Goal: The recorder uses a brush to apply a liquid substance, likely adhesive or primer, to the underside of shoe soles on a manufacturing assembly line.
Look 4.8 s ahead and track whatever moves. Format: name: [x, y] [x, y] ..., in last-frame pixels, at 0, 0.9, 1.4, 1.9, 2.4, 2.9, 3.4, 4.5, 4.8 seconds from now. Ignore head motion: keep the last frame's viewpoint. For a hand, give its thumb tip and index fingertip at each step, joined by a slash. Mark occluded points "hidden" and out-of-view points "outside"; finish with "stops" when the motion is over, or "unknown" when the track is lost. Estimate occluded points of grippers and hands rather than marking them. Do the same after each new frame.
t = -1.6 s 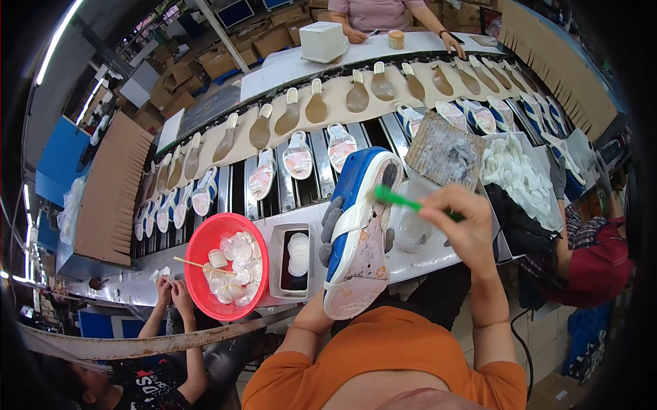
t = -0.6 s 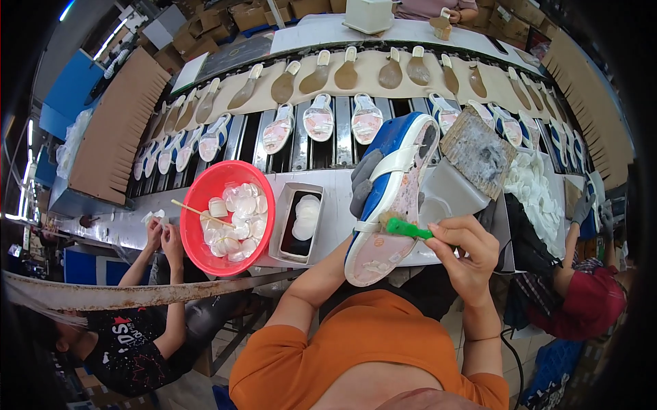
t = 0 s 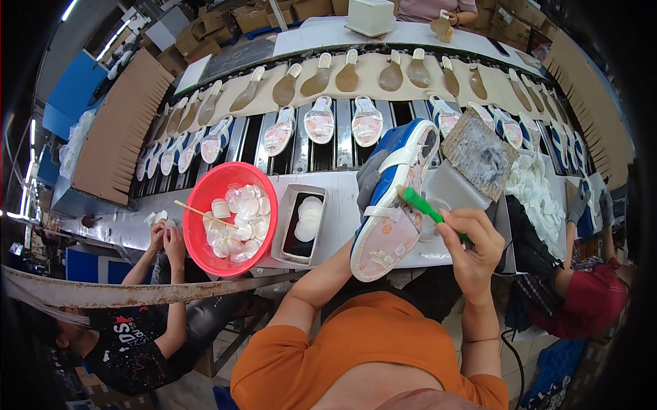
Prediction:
green-handled brush: [431, 212] [388, 258] [402, 213] [419, 212] [472, 214] [447, 233] [452, 222] [468, 200] [470, 208]
white sandal on blue last: hidden hidden hidden [393, 178] [386, 179] [359, 216] [399, 224] [433, 224] [433, 225]
right hand: [436, 229]/[442, 216] [413, 249]/[417, 236] [410, 237]/[413, 227] [420, 236]/[424, 226] [467, 234]/[471, 227] [454, 241]/[456, 242] [458, 228]/[459, 223] [474, 207]/[479, 200] [475, 214]/[482, 206]

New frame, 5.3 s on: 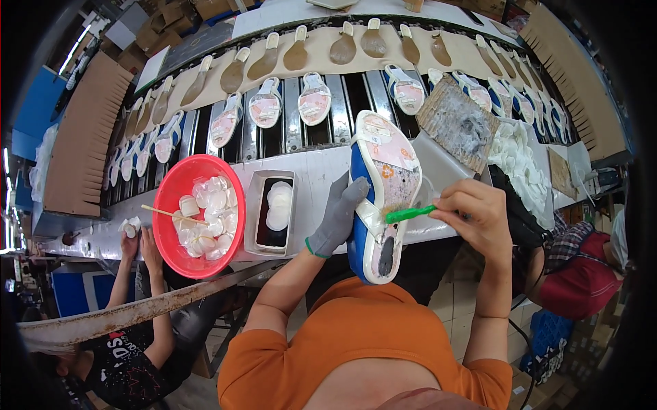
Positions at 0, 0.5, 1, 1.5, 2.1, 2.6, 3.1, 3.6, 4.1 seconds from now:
green-handled brush: [423, 211] [431, 206] [408, 211] [436, 207] [435, 195] [435, 210] [438, 196] [440, 201] [432, 211]
white sandal on blue last: [383, 195] [384, 191] [390, 198] [386, 189] [387, 174] [392, 172] [393, 170] [351, 181] [350, 197]
left hand: [362, 180]/[375, 169] [356, 171]/[374, 163] [362, 179]/[377, 170] [356, 163]/[374, 158] [361, 149]/[375, 146] [367, 144]/[380, 146] [370, 143]/[384, 146] [326, 152]/[351, 146] [330, 174]/[347, 169]
right hand: [434, 218]/[442, 209] [444, 203]/[453, 197] [427, 205]/[433, 202] [442, 205]/[447, 202] [444, 206]/[453, 201] [442, 215]/[452, 207] [444, 204]/[453, 198] [446, 208]/[454, 205] [442, 217]/[447, 216]

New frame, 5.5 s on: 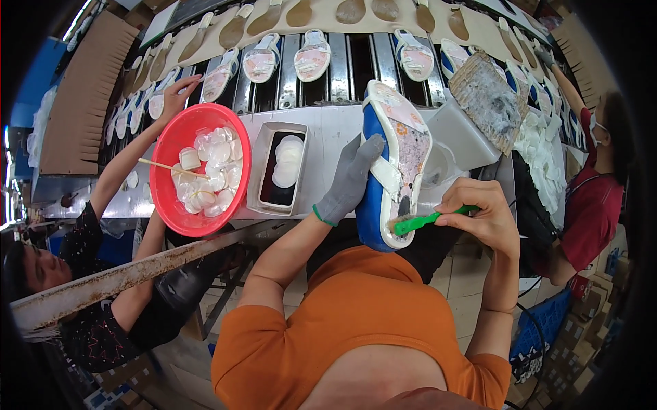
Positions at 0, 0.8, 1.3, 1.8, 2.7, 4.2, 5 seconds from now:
green-handled brush: [431, 218] [415, 221] [434, 183] [573, 226] [606, 308] [464, 186] [435, 211]
white sandal on blue last: [394, 164] [410, 224] [396, 211] [337, 158] [339, 172] [384, 156] [398, 154]
left hand: [375, 138]/[390, 135] [426, 184]/[447, 191] [398, 164]/[426, 187] [328, 155]/[351, 154] [333, 165]/[353, 160] [370, 125]/[387, 125] [381, 119]/[400, 117]
right hand: [438, 222]/[447, 213] [431, 217]/[433, 199] [455, 187]/[466, 176] [566, 246]/[531, 165] [585, 333]/[593, 326] [450, 199]/[458, 186] [449, 219]/[450, 209]

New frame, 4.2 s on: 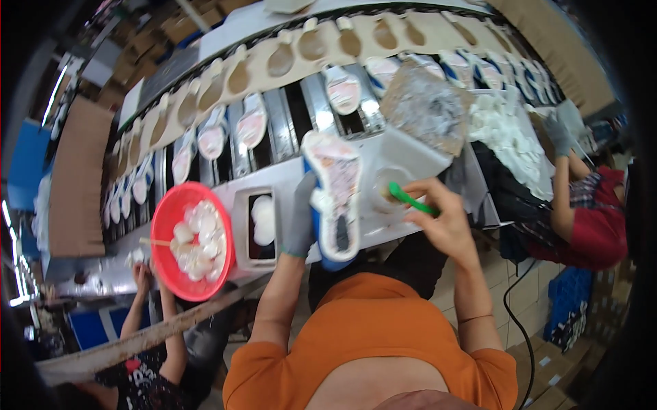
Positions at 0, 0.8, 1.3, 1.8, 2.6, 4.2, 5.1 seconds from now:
green-handled brush: [413, 202] [385, 237] [385, 237] [386, 188] [396, 162] [394, 185] [507, 151]
white sandal on blue last: [334, 198] [345, 192] [334, 191] [349, 195] [359, 199] [358, 218] [308, 203]
left hand: [309, 174]/[330, 167] [314, 167]/[339, 157] [302, 179]/[325, 160] [324, 196]/[337, 169] [344, 204]/[354, 178] [341, 212]/[358, 199] [290, 185]/[312, 171]
right hand: [402, 220]/[407, 204] [401, 240]/[400, 230] [401, 231]/[400, 222] [400, 191]/[402, 184] [407, 167]/[413, 164] [407, 194]/[408, 186] [490, 169]/[492, 160]

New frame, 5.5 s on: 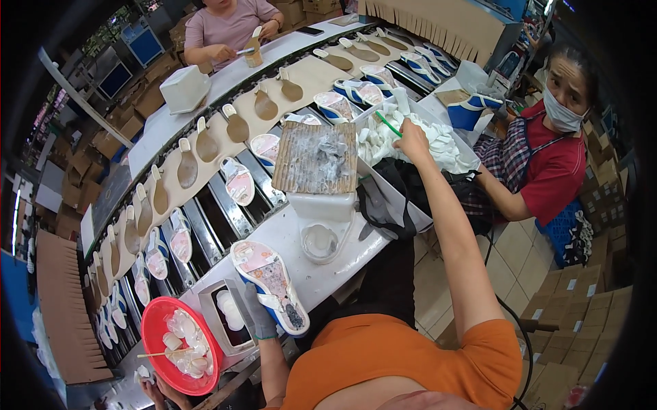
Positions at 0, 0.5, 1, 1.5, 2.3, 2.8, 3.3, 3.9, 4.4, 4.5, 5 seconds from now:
green-handled brush: [391, 127] [407, 115] [422, 101] [422, 92] [415, 89] [409, 88] [338, 101] [281, 118] [307, 235] [320, 267] [255, 238]
white sandal on blue last: [270, 287] [270, 287] [278, 276] [275, 277] [277, 277] [277, 277] [277, 277] [277, 277] [277, 274] [278, 271] [260, 257]
white fabric strip: hidden hidden hidden [417, 125] [402, 110] [387, 115] [323, 157] [270, 197] [319, 270] [329, 310] [278, 280]
left hand: [246, 285]/[254, 270] [249, 284]/[257, 270] [272, 265]/[257, 259] [255, 254]/[236, 239] [409, 117]/[397, 101] [381, 127]/[376, 126] [310, 179]/[313, 186] [256, 232]/[260, 233] [273, 257]/[266, 254] [262, 253]/[269, 249] [234, 250]/[248, 232]
right hand: [393, 144]/[403, 132] [410, 129]/[414, 127] [416, 118]/[419, 117] [423, 110]/[428, 108] [410, 107]/[416, 113] [396, 111]/[398, 110] [332, 132]/[336, 128] [279, 159]/[286, 156] [322, 271]/[322, 261] [326, 294]/[325, 286] [270, 255]/[270, 243]

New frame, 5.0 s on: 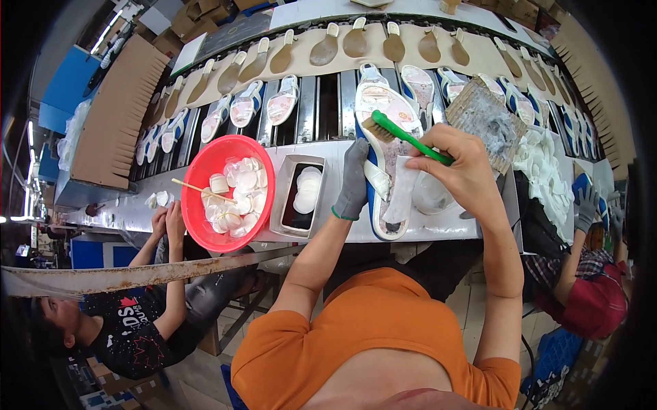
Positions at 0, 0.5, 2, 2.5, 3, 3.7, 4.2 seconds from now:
green-handled brush: [411, 140] [405, 118] [424, 101] [538, 126] [553, 173] [538, 218] [454, 169]
white sandal on blue last: [387, 162] [382, 161] [388, 171] [258, 86] [308, 89] [354, 94] hidden
white sandal on blue last: [419, 92] [419, 92] [419, 92] [419, 92] [419, 92] [412, 94] [361, 83]
left hand: [360, 139]/[381, 134] [359, 148]/[377, 138] [360, 143]/[377, 134] [275, 79]/[261, 76] [330, 88]/[324, 89] [404, 77]/[402, 78] [287, 90]/[309, 65]
right hand: [413, 166]/[420, 155] [399, 156]/[418, 124] [442, 115]/[441, 107] [534, 145]/[522, 131] [551, 179]/[538, 168] [516, 213]/[512, 227] [429, 183]/[443, 144]

